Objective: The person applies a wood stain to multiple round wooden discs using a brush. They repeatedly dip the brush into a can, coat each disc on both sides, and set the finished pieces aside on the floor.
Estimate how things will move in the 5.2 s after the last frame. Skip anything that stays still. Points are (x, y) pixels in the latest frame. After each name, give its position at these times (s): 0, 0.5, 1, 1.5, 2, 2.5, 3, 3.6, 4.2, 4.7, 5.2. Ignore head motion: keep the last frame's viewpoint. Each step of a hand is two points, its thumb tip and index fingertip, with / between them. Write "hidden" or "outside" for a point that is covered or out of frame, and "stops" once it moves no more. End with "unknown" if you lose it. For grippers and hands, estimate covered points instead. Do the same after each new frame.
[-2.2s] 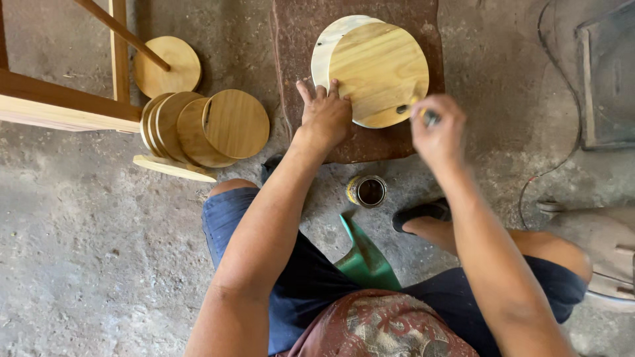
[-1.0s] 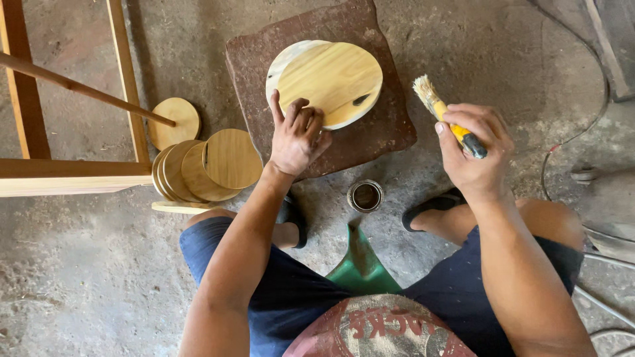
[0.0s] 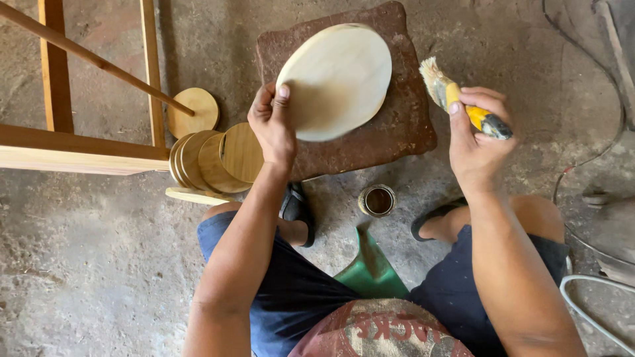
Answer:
yellow-handled paintbrush: (462, 101) (501, 107) (478, 117) (470, 121) (424, 179) (387, 196) (401, 189) (561, 112) (400, 102) (371, 121) (333, 114)
wooden disc with dark knot: (333, 82) (339, 120) (338, 120) (342, 113) (352, 114) (313, 84) (275, 83) (320, 61) (324, 65) (335, 65) (348, 89)
left hand: (288, 89)/(290, 95) (344, 172)/(350, 152) (383, 157)/(376, 127) (372, 145)/(361, 135) (321, 123)/(318, 128) (279, 91)/(284, 96) (238, 78)/(240, 85) (284, 91)/(284, 93) (299, 101)/(298, 104) (305, 102)/(304, 103) (327, 112)/(324, 103)
right hand: (458, 109)/(465, 107) (491, 111)/(498, 109) (475, 119)/(481, 115) (464, 122)/(472, 119) (420, 182)/(422, 174) (387, 199)/(389, 193) (402, 189)/(405, 186) (583, 121)/(577, 118) (392, 114)/(392, 111) (369, 132)/(369, 130) (342, 110)/(345, 101)

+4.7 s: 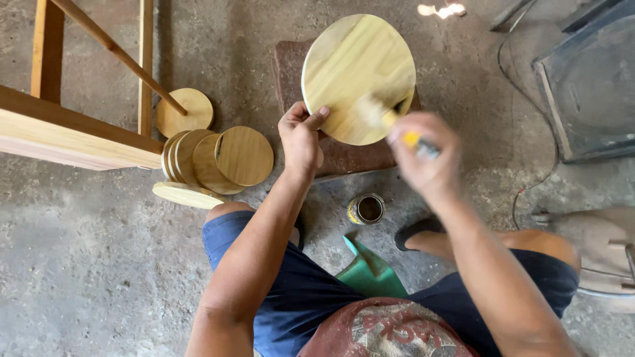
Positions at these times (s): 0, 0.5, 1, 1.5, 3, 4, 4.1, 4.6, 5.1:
yellow-handled paintbrush: (399, 127) (376, 113) (416, 100) (450, 97) (457, 82) (410, 88) (390, 99) (383, 93) (401, 73)
wooden disc with dark knot: (358, 79) (372, 100) (365, 105) (359, 106) (389, 106) (364, 90) (362, 91) (375, 90) (375, 83)
left hand: (324, 109)/(323, 110) (348, 119)/(349, 110) (337, 118)/(337, 105) (325, 110)/(322, 99) (355, 116)/(353, 107) (350, 108)/(345, 93) (353, 109)/(347, 94) (354, 121)/(351, 113) (353, 120)/(349, 109)
right hand: (395, 136)/(397, 134) (385, 110)/(390, 102) (416, 103)/(418, 99) (447, 90)/(447, 90) (454, 86)/(460, 83) (400, 94)/(405, 90) (398, 95)/(405, 90) (378, 104)/(381, 103) (391, 85)/(395, 85)

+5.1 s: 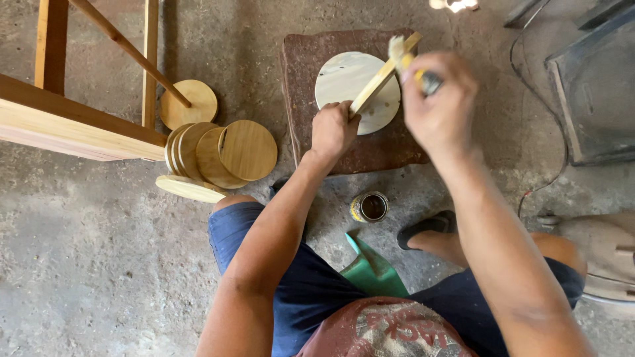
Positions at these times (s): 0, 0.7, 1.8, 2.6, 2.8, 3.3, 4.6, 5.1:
yellow-handled paintbrush: (412, 66) (413, 78) (398, 113) (416, 127) (454, 95) (421, 93) (439, 81) (437, 74)
wooden disc with dark knot: (381, 78) (382, 79) (361, 119) (372, 114) (387, 105) stops
left hand: (358, 116)/(354, 105) (365, 115)/(361, 99) (335, 128)/(336, 116) (345, 132)/(345, 117) (355, 133)/(356, 116) (361, 125)/(359, 118) (363, 129)/(358, 122) (360, 128)/(355, 121)
right hand: (401, 79)/(405, 79) (405, 84)/(413, 80) (407, 113)/(412, 108) (411, 132)/(420, 127) (446, 95)/(452, 95) (410, 97)/(415, 99) (430, 84)/(435, 79) (431, 75)/(434, 75)

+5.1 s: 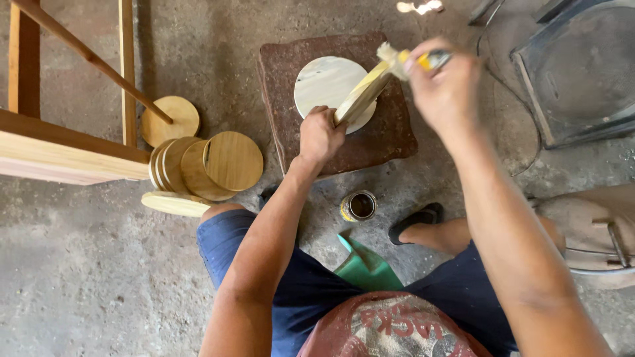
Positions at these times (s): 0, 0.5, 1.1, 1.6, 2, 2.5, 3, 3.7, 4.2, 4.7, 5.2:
yellow-handled paintbrush: (412, 61) (410, 94) (415, 99) (454, 88) (440, 83) (410, 83) (417, 149) (373, 199) (405, 204) (380, 170) (341, 119)
wooden disc with dark knot: (364, 94) (327, 85) (326, 99) (377, 97) (370, 94) (323, 91) (317, 104) hidden hidden (312, 102) (306, 104)
left hand: (344, 122)/(339, 116) (328, 109)/(335, 122) (336, 146)/(328, 114) (356, 118)/(356, 101) (352, 115)/(352, 100) (287, 90)/(290, 95) (305, 130)/(307, 133) unknown
right hand: (406, 64)/(409, 63) (411, 99)/(414, 93) (417, 95)/(420, 93) (443, 103)/(452, 98) (432, 97)/(448, 94) (404, 100)/(414, 88) (418, 147)/(418, 141) (368, 198)/(373, 197) (413, 199)/(417, 198) unknown

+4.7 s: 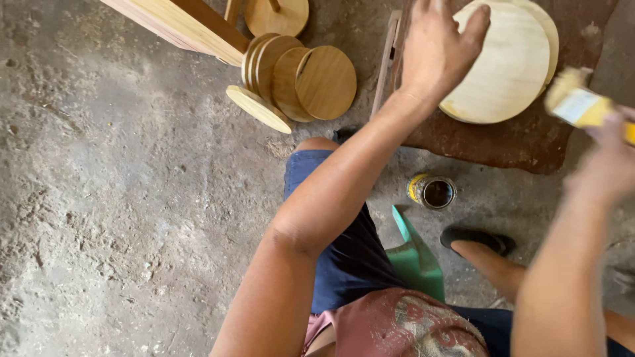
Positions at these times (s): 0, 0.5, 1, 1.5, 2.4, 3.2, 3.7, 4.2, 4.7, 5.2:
yellow-handled paintbrush: (494, 172) (504, 98) (532, 55) (507, 33) (542, 52) (481, 86) (492, 118) (512, 138) (565, 85) (542, 37)
wooden disc with dark knot: (490, 62) (492, 62) (493, 71) (493, 68) (495, 76) (489, 75) (491, 64) (471, 69) (477, 77) (477, 71)
left hand: (486, 7)/outside (507, 20)/outside outside outside (490, 14)/(466, 2) (463, 27)/(450, 45) (458, 45)/(433, 58) (433, 66)/(420, 66) stops

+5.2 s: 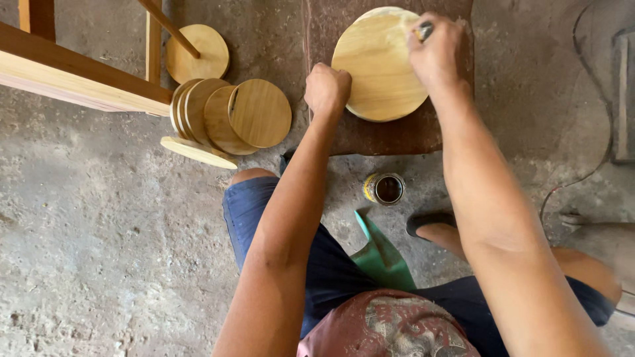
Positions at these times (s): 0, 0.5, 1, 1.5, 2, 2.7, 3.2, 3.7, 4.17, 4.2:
yellow-handled paintbrush: (418, 30) (445, 55) (372, 79) (451, 145) (399, 170) (393, 175) (388, 173) (398, 175) (443, 165) (450, 159)
wooden disc with dark knot: (384, 66) (391, 67) (385, 50) (177, 70) (168, 179) (170, 147) (174, 154) stops
left hand: (340, 73)/(330, 77) (339, 72)/(331, 74) (338, 73)/(332, 75) (116, 118)/(125, 118) (129, 193)/(130, 201) (131, 137)/(112, 136) (369, 120)/(353, 96) (390, 123)/(384, 108) (384, 125)/(374, 113) (378, 124)/(370, 114)
right hand: (412, 38)/(413, 34) (437, 53)/(440, 54) (369, 82)/(372, 77) (458, 151)/(460, 139) (398, 176)/(400, 168) (389, 179)/(395, 174) (384, 173)/(388, 170) (370, 181)/(377, 184) (426, 141)/(424, 142) (438, 138)/(435, 138)

